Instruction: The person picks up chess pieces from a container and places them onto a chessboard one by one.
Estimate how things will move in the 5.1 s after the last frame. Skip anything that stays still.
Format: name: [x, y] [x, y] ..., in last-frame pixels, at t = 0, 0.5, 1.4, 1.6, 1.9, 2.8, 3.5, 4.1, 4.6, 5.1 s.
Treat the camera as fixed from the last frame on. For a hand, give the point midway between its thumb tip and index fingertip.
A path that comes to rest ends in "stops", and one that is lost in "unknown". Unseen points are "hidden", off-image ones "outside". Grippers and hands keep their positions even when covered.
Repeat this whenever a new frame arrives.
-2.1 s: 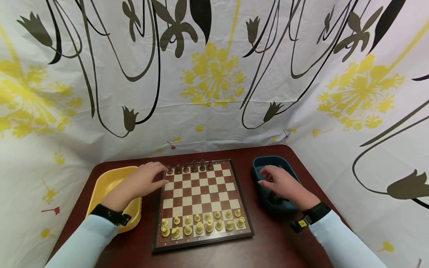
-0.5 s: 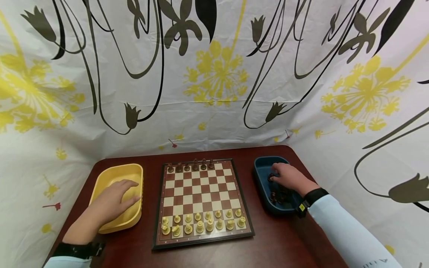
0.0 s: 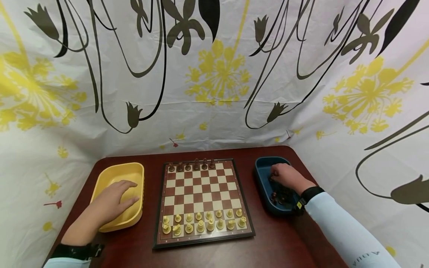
dark chess knight: [272, 176] [271, 171] [235, 157] [228, 157] [222, 157] [219, 164] stops
right hand: [274, 178] [273, 171] [236, 158] [228, 157] [221, 157] [219, 164] [219, 163] [241, 165] [270, 172] [278, 178]

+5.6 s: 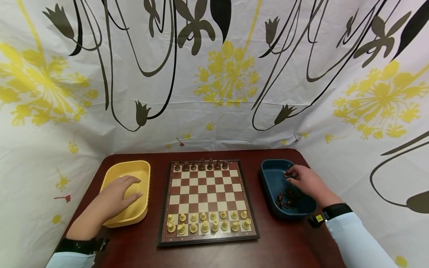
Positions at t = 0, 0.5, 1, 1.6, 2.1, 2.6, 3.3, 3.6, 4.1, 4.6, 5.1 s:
dark chess rook: [288, 174] [288, 172] [286, 171] [284, 171] [285, 170] [280, 167] [253, 158] [240, 157] [233, 157] [231, 163] [231, 164]
right hand: [291, 178] [290, 172] [287, 174] [287, 175] [288, 174] [281, 168] [253, 162] [241, 160] [233, 158] [232, 164] [231, 166]

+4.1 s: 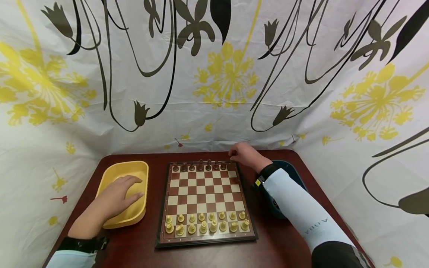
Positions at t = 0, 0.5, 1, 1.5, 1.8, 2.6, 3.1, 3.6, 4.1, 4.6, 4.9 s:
right hand: [232, 158] [230, 165] [229, 166] [235, 161] [249, 164] [279, 178] [278, 189] [278, 200] stops

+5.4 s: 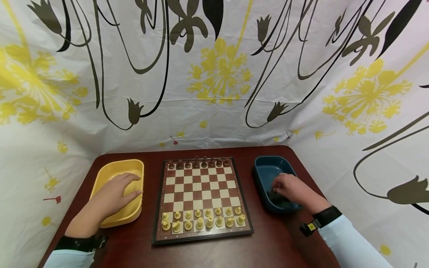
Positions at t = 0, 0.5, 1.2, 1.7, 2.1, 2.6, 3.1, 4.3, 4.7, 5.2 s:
dark chess pawn: [274, 190] [269, 183] [224, 169] [199, 163] [177, 162] [167, 163] [169, 170] stops
right hand: [275, 190] [270, 185] [225, 172] [200, 167] [180, 164] [168, 163] [169, 170] [177, 170] [219, 168] [262, 174]

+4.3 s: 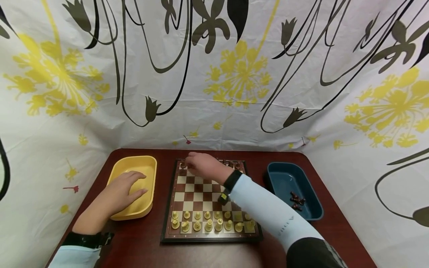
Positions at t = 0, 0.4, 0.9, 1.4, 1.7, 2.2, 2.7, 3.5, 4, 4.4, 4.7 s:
dark chess pawn: hidden hidden hidden hidden hidden [282, 199] [282, 198] [283, 189] [266, 181] [227, 172] [211, 167]
right hand: [189, 170] [232, 171] [276, 181] [288, 189] [286, 194] [282, 203] [283, 205] [284, 192] [267, 184] [228, 175] [213, 170]

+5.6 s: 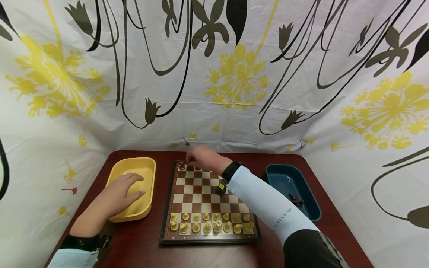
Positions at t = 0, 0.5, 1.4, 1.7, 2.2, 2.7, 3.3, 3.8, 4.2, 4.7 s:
dark chess pawn: [189, 163] [189, 171] stops
right hand: [190, 165] [191, 173] [191, 172] [210, 171] [259, 178] [291, 190] [289, 202] [287, 213] [289, 215] [286, 210]

